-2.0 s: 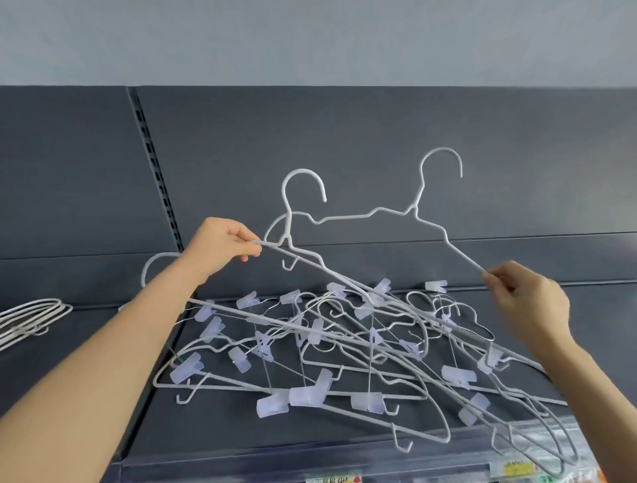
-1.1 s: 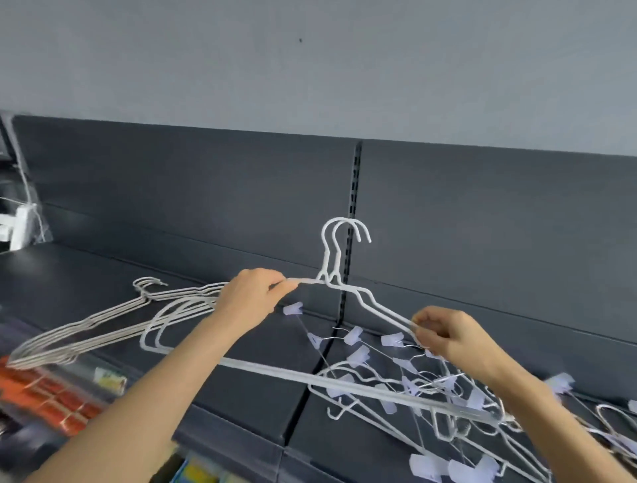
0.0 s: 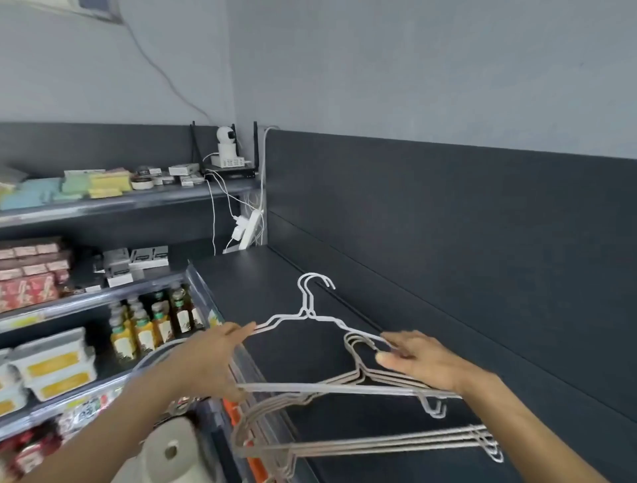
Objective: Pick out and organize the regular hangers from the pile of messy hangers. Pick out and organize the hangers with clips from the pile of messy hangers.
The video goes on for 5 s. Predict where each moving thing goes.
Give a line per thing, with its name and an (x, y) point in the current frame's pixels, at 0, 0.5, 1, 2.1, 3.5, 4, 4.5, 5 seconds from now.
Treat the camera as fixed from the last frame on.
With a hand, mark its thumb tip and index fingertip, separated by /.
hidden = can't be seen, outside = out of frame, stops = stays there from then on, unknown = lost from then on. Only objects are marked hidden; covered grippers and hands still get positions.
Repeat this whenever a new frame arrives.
pair of white wire hangers: (309, 349) (255, 296) (268, 303) (305, 338) hidden hidden hidden hidden
left hand: (255, 391)/(260, 313) (236, 341)/(225, 305) (262, 344)/(248, 307) outside unknown
right hand: (374, 355)/(375, 333) (319, 329)/(324, 287) (331, 336)/(339, 310) outside unknown

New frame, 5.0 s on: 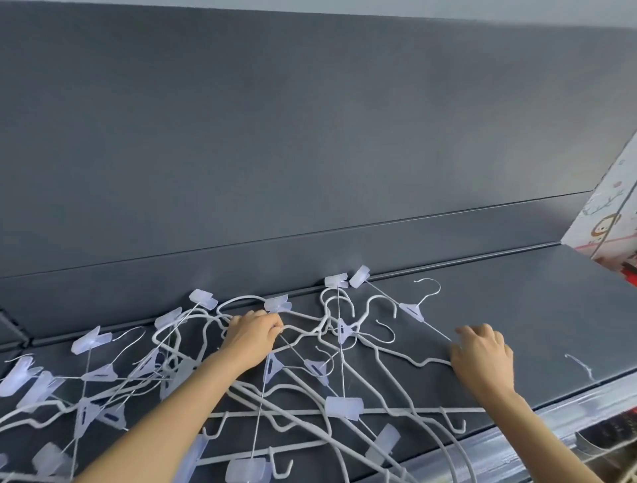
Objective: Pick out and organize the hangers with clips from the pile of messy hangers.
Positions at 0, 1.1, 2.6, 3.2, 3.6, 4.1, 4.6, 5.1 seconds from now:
pair of white wire hangers: (333, 383) (333, 383) (348, 311) (366, 282) (383, 273) (371, 271) (379, 273) (359, 272)
hanger with translucent clips: (343, 332) (409, 322) (417, 315) stops
hanger with translucent clips: (271, 367) (254, 377) (209, 361) (209, 361) (209, 361) (249, 335) (214, 351) (205, 368)
left hand: (280, 319)/(281, 325) (286, 365)/(293, 336) (181, 326)/(180, 316) (185, 306)/(197, 300) (201, 323)/(217, 317) (273, 281)/(275, 289) (204, 307)/(208, 322) (214, 273)/(198, 245)
right hand: (463, 346)/(457, 346) (441, 347)/(448, 365) (400, 300)/(402, 316) (418, 287)/(413, 279) (432, 291)/(418, 284) (413, 285)/(402, 288) (426, 286)/(414, 287) (408, 287)/(401, 299)

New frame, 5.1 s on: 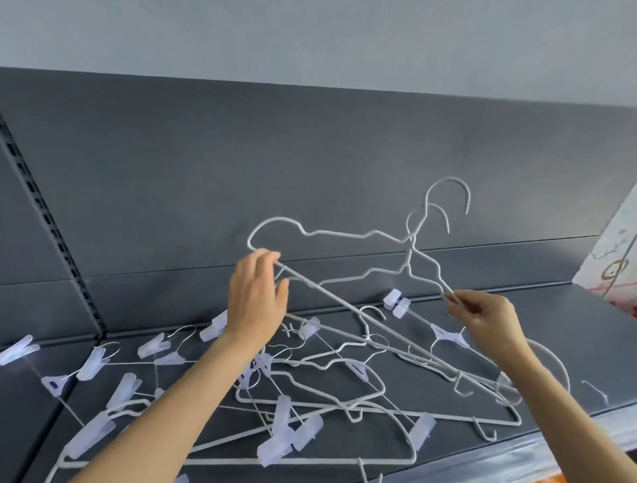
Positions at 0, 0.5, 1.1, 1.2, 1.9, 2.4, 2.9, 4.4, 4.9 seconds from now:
pair of white wire hangers: (398, 289) (364, 305) (251, 323) (197, 327) outside hidden outside outside hidden
left hand: (284, 279)/(273, 256) (270, 273)/(275, 284) (146, 306)/(159, 303) (81, 319)/(99, 316) outside unknown
right hand: (444, 302)/(440, 310) (432, 310)/(421, 299) (294, 282)/(302, 292) (257, 276)/(265, 280) outside outside outside outside outside/(148, 428)

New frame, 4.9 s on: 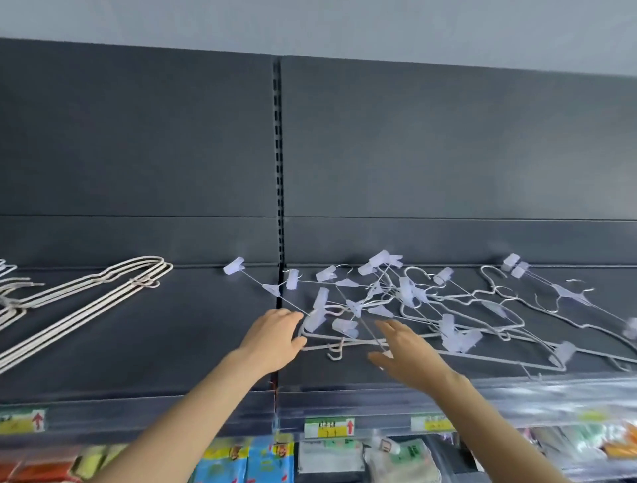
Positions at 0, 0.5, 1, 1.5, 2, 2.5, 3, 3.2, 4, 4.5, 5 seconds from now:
white wire hanger: hidden (423, 322) (423, 322) (423, 322) (423, 322) (433, 302) (423, 306) (426, 313) (426, 313) (414, 311) (432, 297)
hanger with translucent clips: (418, 296) (418, 296) (414, 292) (419, 291) (422, 287) (422, 287) (422, 287) (429, 286) (434, 261) (424, 239) (429, 223)
left hand: (305, 331)/(302, 309) (365, 307)/(363, 297) (357, 298)/(354, 300) (324, 286)/(330, 290) (326, 292)/(329, 289) (401, 314)/(398, 317) (395, 322)/(403, 324) (404, 305)/(405, 310) (417, 254)/(422, 257) (394, 246)/(404, 251) (395, 236)/(400, 236)
right hand: (366, 349)/(370, 316) (426, 334)/(430, 306) (410, 306)/(413, 293) (436, 292)/(427, 284) (414, 316)/(422, 319) (415, 313)/(421, 325) (502, 292)/(504, 292) (490, 301)/(493, 308) (485, 293)/(492, 304) (451, 294)/(460, 304) (458, 273)/(469, 286)

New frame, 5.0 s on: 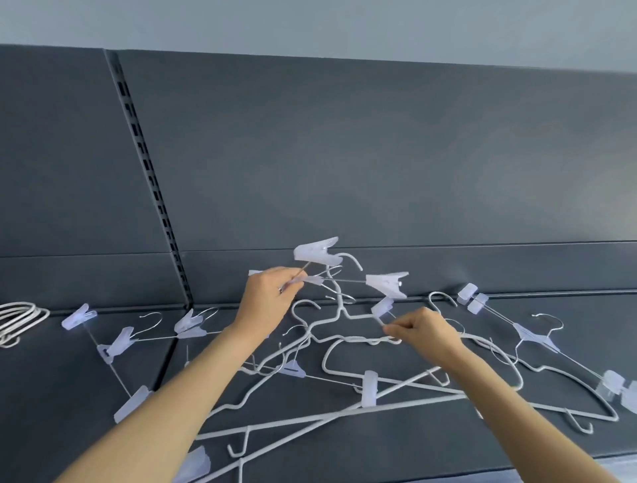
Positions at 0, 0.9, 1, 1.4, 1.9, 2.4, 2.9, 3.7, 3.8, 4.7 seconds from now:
white wire hanger: (348, 359) (374, 354) (383, 350) (405, 346) (397, 352) (405, 350) (428, 331) (470, 301) (474, 304) (469, 312)
white wire hanger: (304, 388) (304, 388) (304, 388) (304, 388) (304, 388) (304, 388) (304, 388) (304, 388) (304, 388) (321, 375)
hanger with translucent clips: (309, 280) (295, 268) (280, 284) (226, 321) (167, 364) stops
left hand: (299, 281)/(306, 280) (285, 272)/(290, 267) (265, 285)/(273, 279) (195, 326)/(211, 324) (268, 330)/(268, 332) (255, 349)/(271, 326) (254, 337)/(257, 337) (242, 341)/(244, 343) (237, 338)/(242, 342) (327, 328)/(336, 327)
right hand: (382, 324)/(395, 342) (407, 333)/(422, 353) (417, 326)/(424, 342) (439, 324)/(441, 338) (429, 330)/(428, 339) (436, 325)/(432, 326) (468, 315)/(465, 318) (519, 307)/(512, 300) (525, 308)/(519, 301) (515, 312)/(511, 315)

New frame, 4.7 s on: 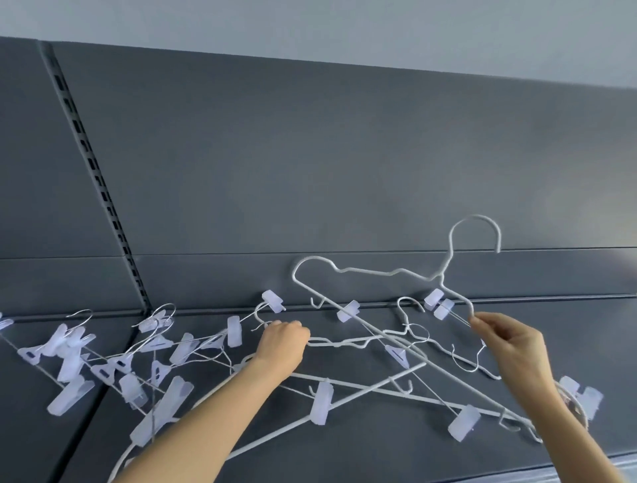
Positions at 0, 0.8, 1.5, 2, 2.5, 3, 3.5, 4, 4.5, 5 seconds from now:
white wire hanger: (423, 319) (522, 210) (483, 197) (591, 180) (415, 253) (404, 268) (412, 272) (419, 269) (451, 263) (480, 231)
white wire hanger: (279, 383) (330, 320) (338, 299) (346, 281) (378, 280) (385, 276) (388, 281) (395, 274) (425, 274) (448, 252)
hanger with translucent clips: (230, 384) (230, 384) (230, 384) (230, 384) (230, 384) (230, 384) (232, 334) (231, 321) (236, 315) (247, 330)
left hand: (287, 335)/(297, 334) (319, 271)/(327, 272) (320, 256)/(328, 258) (315, 245)/(330, 253) (327, 245)/(339, 246) (329, 262)/(337, 254) (292, 311)/(296, 320) (291, 289)/(287, 292) (286, 289)/(290, 291) (318, 281)/(327, 277)
right hand: (469, 319)/(464, 322) (586, 213)/(582, 215) (549, 202)/(543, 208) (625, 222)/(607, 224) (462, 287)/(450, 294) (436, 299)/(437, 318) (445, 303)/(443, 317) (448, 300)/(451, 323) (487, 299)/(487, 311) (516, 270)/(526, 297)

